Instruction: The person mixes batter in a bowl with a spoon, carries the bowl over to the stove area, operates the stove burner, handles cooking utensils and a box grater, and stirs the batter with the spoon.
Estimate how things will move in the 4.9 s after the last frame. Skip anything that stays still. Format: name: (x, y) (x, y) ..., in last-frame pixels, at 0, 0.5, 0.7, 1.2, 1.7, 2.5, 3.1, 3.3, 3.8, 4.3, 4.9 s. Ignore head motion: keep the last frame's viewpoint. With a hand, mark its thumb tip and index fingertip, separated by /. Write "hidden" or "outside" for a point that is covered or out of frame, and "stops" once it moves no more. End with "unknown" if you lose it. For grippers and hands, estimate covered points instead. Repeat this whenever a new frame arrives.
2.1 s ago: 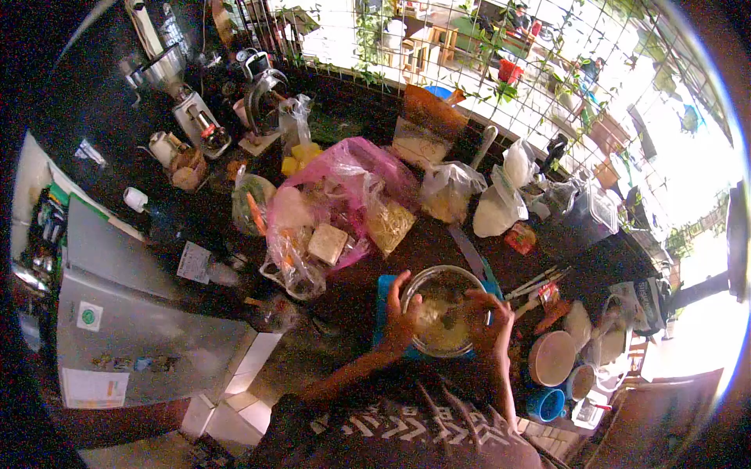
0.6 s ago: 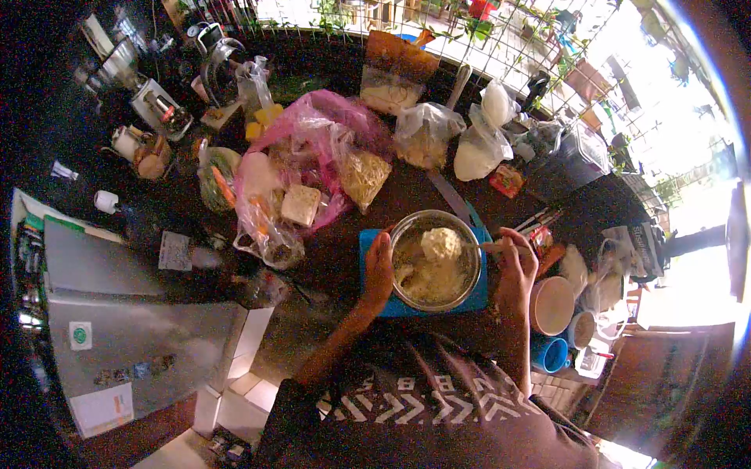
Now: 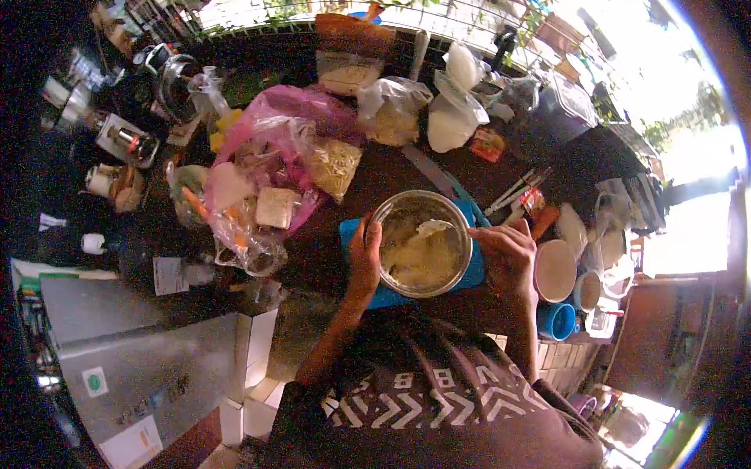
steel mixing bowl of batter: (420, 244) (422, 246) (414, 233) (409, 233) (399, 227) (391, 235) (354, 335) (385, 357) (401, 349) (354, 359) (472, 361)
metal spoon: (453, 230) (430, 256) (428, 233) (420, 252) (422, 232) (411, 252) (382, 342) (412, 351) (426, 358) (376, 362) (498, 362)
left hand: (374, 222)/(379, 219) (383, 234)/(381, 218) (376, 230)/(375, 207) (374, 238)/(369, 213) (357, 226)/(354, 206) (350, 230)/(346, 214) (312, 352)/(314, 327) (347, 371)/(351, 344) (361, 364)/(355, 334) (325, 384)/(319, 363) (442, 392)/(437, 362)
right hand: (482, 238)/(478, 232) (452, 251)/(450, 241) (457, 241)/(453, 229) (444, 250)/(436, 249) (454, 229)/(442, 228) (435, 266)/(429, 259) (401, 342)/(395, 340) (431, 351)/(426, 349) (443, 355)/(441, 352) (397, 358)/(388, 356) (517, 364)/(514, 363)

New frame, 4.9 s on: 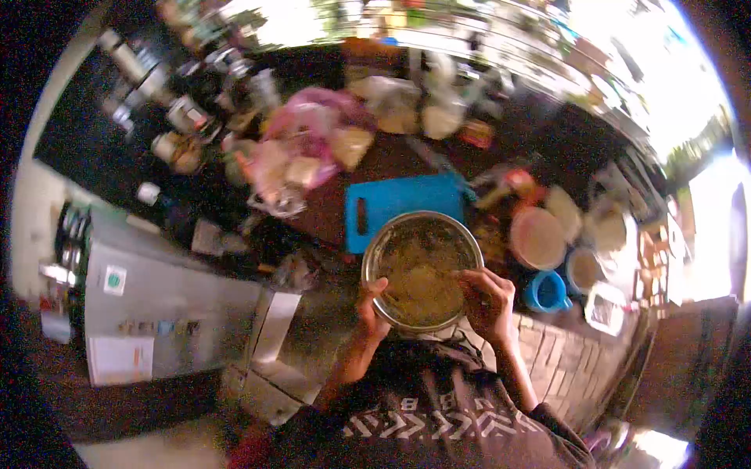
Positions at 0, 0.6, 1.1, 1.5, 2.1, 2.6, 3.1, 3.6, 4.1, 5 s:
steel mixing bowl of batter: (422, 272) (604, 360) (611, 369) (620, 376) (638, 413) outside outside outside outside outside
metal spoon: (447, 276) (611, 372) (619, 386) (617, 389) (627, 430) outside outside outside outside outside
left hand: (390, 295)/(390, 268) (582, 349)/(590, 322) (606, 348)/(612, 338) (618, 356)/(621, 349) (642, 394)/(642, 387) (608, 464)/(608, 461) outside outside outside outside
right hand: (469, 284)/(463, 278) (609, 384)/(615, 377) (618, 397)/(622, 393) (617, 397)/(616, 397) (628, 441)/(625, 438) outside outside outside outside outside

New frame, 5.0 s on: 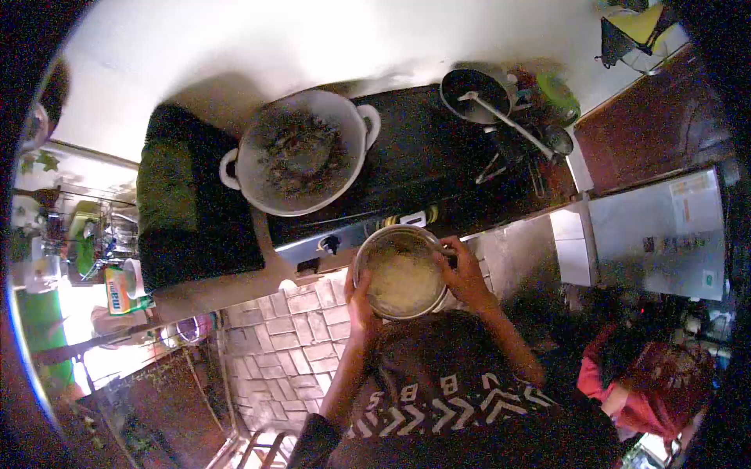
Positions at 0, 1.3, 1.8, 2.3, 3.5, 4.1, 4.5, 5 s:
steel mixing bowl of batter: (401, 271) (497, 263) (550, 246) (572, 201) (555, 178) stops
metal spoon: (434, 252) (507, 248) (560, 241) (587, 215) hidden hidden hidden hidden
left hand: (369, 274)/(368, 257) (489, 264)/(471, 252) (517, 252)/(511, 251) (501, 254)/(501, 256) (423, 266)/(425, 261) (329, 257)/(320, 258) stops
right hand: (437, 256)/(442, 245) (514, 247)/(508, 242) (567, 242)/(562, 238) (586, 213)/(583, 212) (497, 249)/(499, 256) (419, 239)/(416, 245) (361, 277)/(359, 277) (344, 268)/(343, 269)

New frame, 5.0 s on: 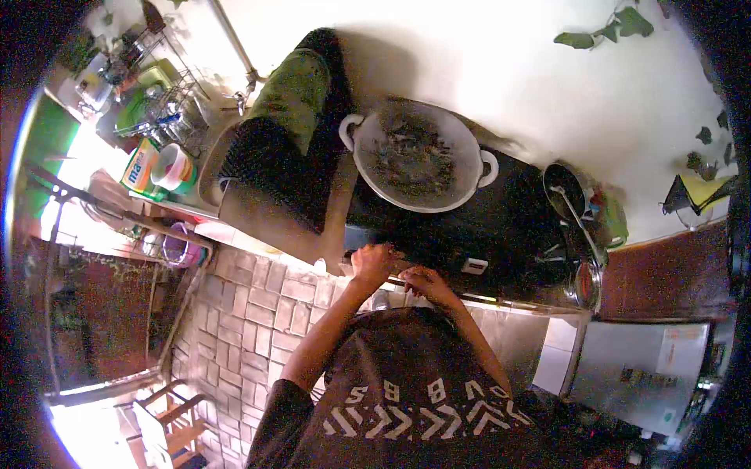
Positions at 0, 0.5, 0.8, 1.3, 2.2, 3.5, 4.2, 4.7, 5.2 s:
metal tongs: (550, 254) (550, 254) (550, 254) (550, 254) (550, 254) (550, 254) (548, 267) (501, 296) (469, 285)
left hand: (399, 257)/(386, 256) (399, 254)/(387, 259) (398, 254)/(389, 259) (396, 253)/(399, 263) (398, 263)/(389, 259) (403, 264)/(392, 259) (460, 292)/(454, 291) (514, 315)/(509, 309) (500, 312)/(499, 294)
right hand: (408, 275)/(402, 276) (404, 270)/(397, 270) (407, 276)/(401, 277) (408, 283)/(405, 287) (416, 281)/(411, 288) (531, 273)/(536, 274) (547, 276)/(553, 280) (528, 324)/(529, 319) (506, 320)/(506, 310)

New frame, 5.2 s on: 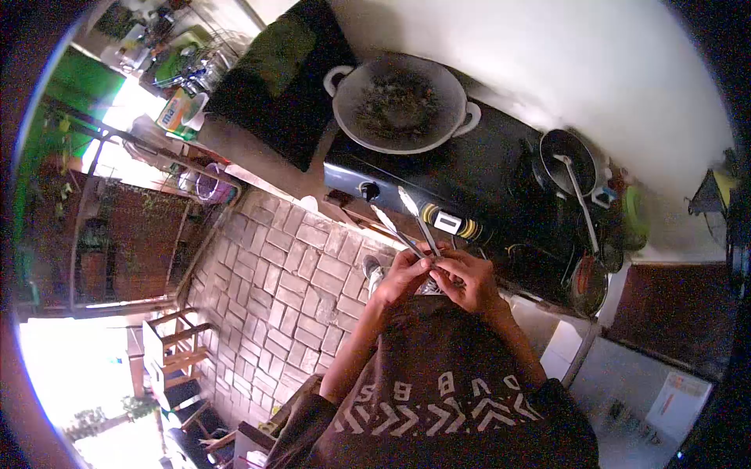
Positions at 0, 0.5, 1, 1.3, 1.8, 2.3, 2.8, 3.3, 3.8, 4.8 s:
metal tongs: (412, 230) (387, 195) (350, 184) (360, 198) (376, 175) (432, 124) (426, 119) (431, 115) (415, 119) (412, 114)
left hand: (428, 261)/(442, 247) (405, 220)/(413, 212) (347, 208)/(347, 204) (347, 220)/(350, 212) (344, 217)/(355, 194) (328, 210)/(332, 196) (323, 204)/(328, 192) (338, 205)/(343, 193) (334, 204)/(342, 195) (329, 206)/(336, 199)
right hand: (436, 274)/(436, 262) (416, 232)/(419, 208) (350, 218)/(356, 204) (353, 229)/(357, 212) (365, 200)/(377, 192) (428, 133)/(441, 134) (423, 117)/(438, 118) (424, 120)/(444, 122) (406, 119)/(419, 120) (407, 117)/(418, 113)

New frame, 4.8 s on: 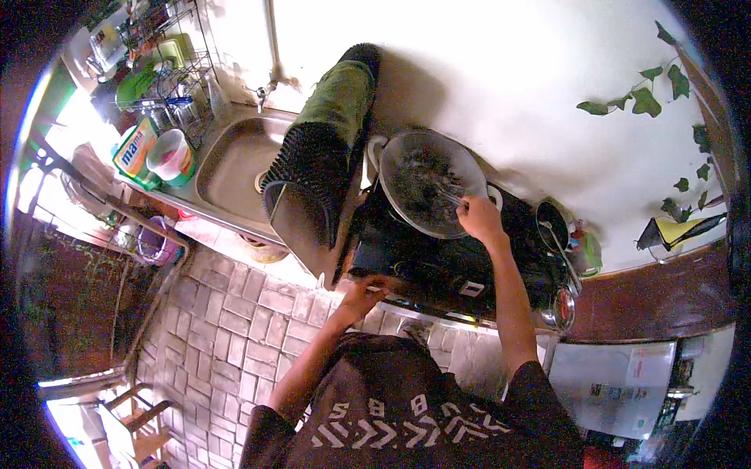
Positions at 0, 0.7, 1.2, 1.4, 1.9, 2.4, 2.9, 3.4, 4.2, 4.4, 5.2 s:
metal tongs: (449, 197) (444, 183) (447, 185) (459, 184) (472, 199) (477, 224) (465, 208) (446, 222) (423, 226) (420, 227) (475, 237)
left hand: (388, 292)/(390, 283) (390, 292)/(386, 281) (387, 315)/(380, 308) (391, 327)/(383, 321) (393, 327)/(385, 320) (387, 309)/(380, 299) (382, 332)/(372, 321) (384, 347)/(375, 338) (350, 324)/(342, 308) (355, 322)/(346, 306) (453, 300)/(453, 299)
right hand: (462, 206)/(466, 201) (456, 188)/(460, 185) (459, 189)/(455, 184) (472, 193)/(470, 188) (490, 206)/(487, 195) (497, 232)/(495, 221) (487, 228)/(472, 227) (452, 239)/(443, 238) (416, 232)/(408, 236) (415, 229)/(406, 232) (481, 262)/(469, 268)

